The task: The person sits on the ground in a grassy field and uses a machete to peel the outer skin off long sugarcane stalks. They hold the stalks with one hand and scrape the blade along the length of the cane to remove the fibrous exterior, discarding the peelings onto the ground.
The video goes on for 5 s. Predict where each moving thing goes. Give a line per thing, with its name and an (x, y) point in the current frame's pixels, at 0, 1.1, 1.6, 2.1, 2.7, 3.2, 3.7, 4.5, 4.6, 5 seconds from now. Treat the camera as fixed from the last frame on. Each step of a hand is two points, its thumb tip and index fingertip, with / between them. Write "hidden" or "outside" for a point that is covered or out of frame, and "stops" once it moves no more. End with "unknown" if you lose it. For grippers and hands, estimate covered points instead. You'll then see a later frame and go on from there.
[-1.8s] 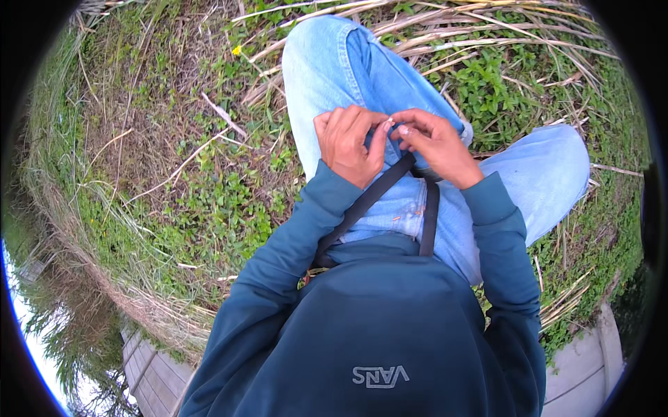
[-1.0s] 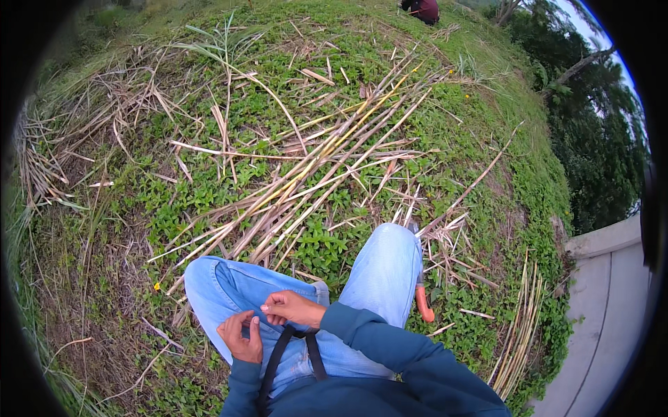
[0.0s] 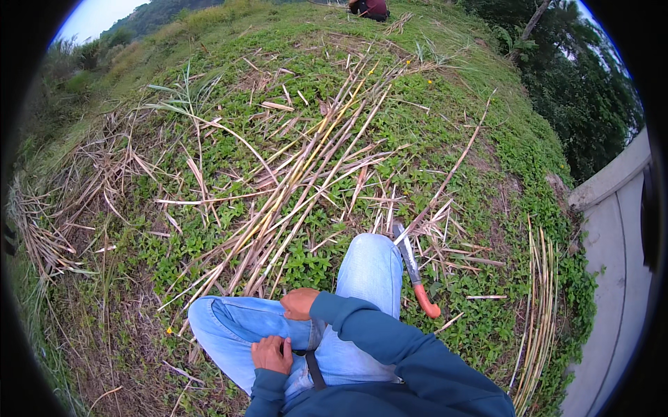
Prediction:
left hand: (288, 341)/(282, 347) (291, 340)/(287, 341) (286, 345)/(287, 342) (279, 344)/(280, 348) (273, 341)/(272, 356) (295, 345)/(294, 344) stops

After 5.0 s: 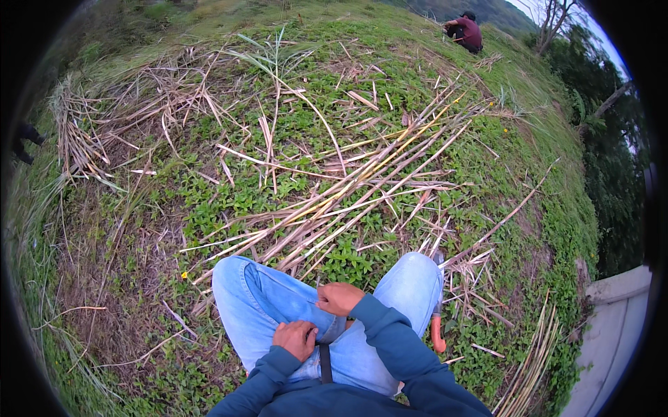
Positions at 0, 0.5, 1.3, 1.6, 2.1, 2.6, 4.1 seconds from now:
left hand: (314, 332)/(312, 331) (316, 331)/(314, 330) (301, 302)/(306, 299) (308, 310)/(308, 304) (308, 313)/(306, 310) (300, 306)/(299, 305) outside
right hand: (318, 305)/(326, 301) (320, 304)/(326, 300) (311, 303)/(317, 300) (310, 307)/(315, 303) (308, 308)/(314, 309) (307, 295)/(313, 299) (316, 297)/(320, 292)

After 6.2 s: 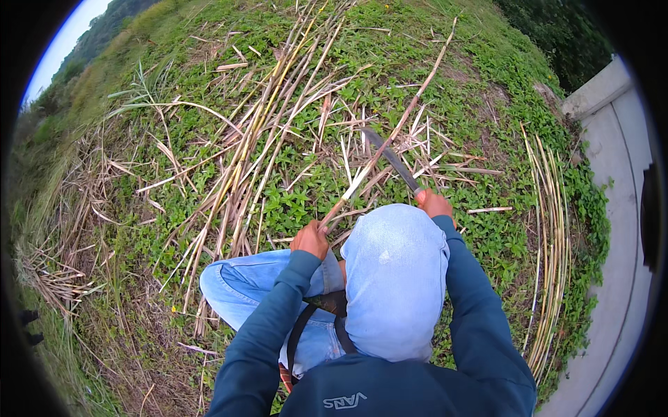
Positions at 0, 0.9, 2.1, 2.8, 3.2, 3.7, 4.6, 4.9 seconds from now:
machete with orange handle: (403, 172) (366, 224) (375, 223) (378, 193) (362, 225) (399, 185) (378, 214) (416, 164)
long sugarcane stalk with dry tan skin: (397, 129) (386, 130) (379, 136) (364, 130) (381, 139) (382, 156) (370, 147) (372, 154)
left hand: (323, 228)/(318, 229) (323, 238)/(329, 247) (307, 250)/(320, 265) (297, 259)/(298, 266) (307, 255)/(310, 260) (294, 260)/(301, 274) (328, 212)/(318, 209) (307, 217)/(309, 231)
right hand: (418, 204)/(424, 198) (406, 241)/(411, 232) (410, 226)/(414, 217) (412, 215)/(417, 204) (407, 231)/(414, 221) (422, 208)/(429, 203) (405, 235)/(411, 231) (412, 200)/(419, 197)

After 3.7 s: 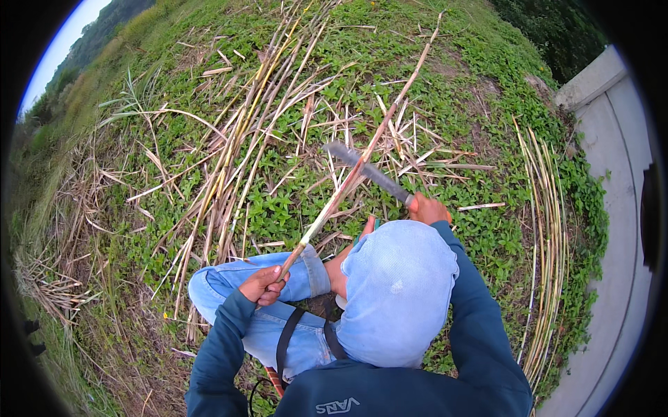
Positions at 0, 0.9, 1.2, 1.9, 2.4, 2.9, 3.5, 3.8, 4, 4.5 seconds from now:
machete with orange handle: (388, 186) (368, 215) (406, 163) (374, 182) (382, 164) (360, 188) (354, 203) (358, 188) (383, 166) (355, 206)
long sugarcane stalk with dry tan skin: (365, 156) (357, 148) (357, 154) (345, 152) (339, 150) (325, 157) (330, 166) (338, 165) (334, 163) (327, 167)
left hand: (279, 265)/(287, 279) (315, 215)/(306, 212) (293, 220)/(295, 235) (272, 239)/(277, 258) (262, 244)/(276, 262) (260, 257)/(269, 272) (261, 265)/(280, 279) (260, 271)/(268, 284) (242, 278)/(250, 292) (289, 215)/(289, 222)
right hand: (413, 209)/(420, 203) (395, 237)/(403, 232) (402, 201)/(410, 197) (389, 212)/(398, 205) (400, 195)/(406, 190) (388, 204)/(393, 195) (388, 220)/(393, 213) (384, 213)/(391, 205) (396, 195)/(402, 189) (384, 226)/(390, 220)

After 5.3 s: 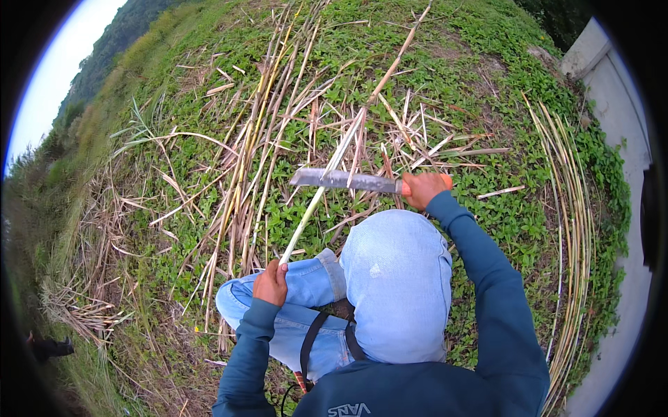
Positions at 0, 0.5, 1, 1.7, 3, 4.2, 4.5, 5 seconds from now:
machete with orange handle: (374, 183) (378, 180) (388, 156) (419, 135) (409, 183) (407, 131) (373, 171) (385, 145)
long sugarcane stalk with dry tan skin: (324, 188) (324, 190) (323, 190) (328, 193) (317, 179) (315, 198) (307, 202) (300, 199)
left hand: (283, 265)/(280, 269) (281, 263)/(288, 274) (276, 269)/(286, 279) (277, 270)/(287, 281) (300, 200)/(293, 196) (260, 291)/(261, 286) (255, 291)/(258, 291) (249, 290)/(255, 294)
right hand: (410, 188)/(412, 179) (399, 207)/(405, 200) (415, 187)/(420, 181) (423, 169)/(430, 167) (415, 221)/(423, 218) (414, 170)/(419, 167) (396, 198)/(403, 190) (397, 182)/(404, 180)

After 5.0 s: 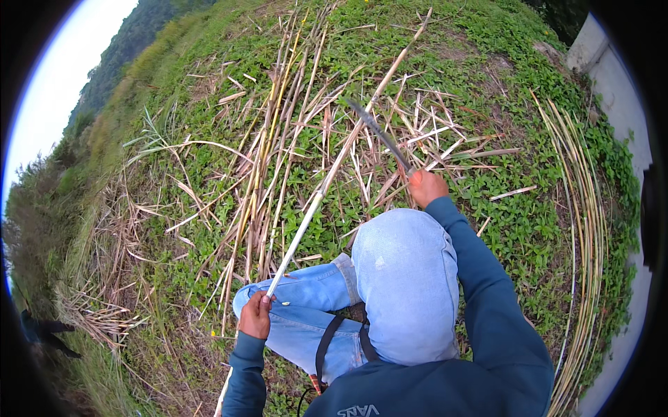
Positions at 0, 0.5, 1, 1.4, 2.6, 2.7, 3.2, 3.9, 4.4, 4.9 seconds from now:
machete with orange handle: (395, 150) (351, 209) (383, 163) (354, 218) (393, 148) (375, 172) (418, 189) (364, 193) (360, 199) (344, 224)
long sugarcane stalk with dry tan skin: (313, 206) (293, 211) (308, 209) (295, 213) (308, 211) (297, 214) (280, 209) (271, 219) (285, 235) (291, 230)
left hand: (265, 296)/(271, 300) (254, 282)/(259, 285) (269, 290)/(266, 288) (264, 282)/(267, 290) (248, 310)/(255, 322) (240, 313)/(247, 324) (233, 267)/(232, 264) (260, 249)/(256, 244) (254, 306)/(252, 303) (251, 308)/(256, 314)
right hand: (407, 186)/(414, 184) (388, 223)/(397, 212) (417, 179)/(421, 172) (398, 220)/(400, 211) (409, 179)/(416, 174) (405, 189)/(411, 181) (423, 214)/(429, 213) (392, 222)/(399, 215) (395, 206)/(400, 199) (382, 232)/(389, 222)

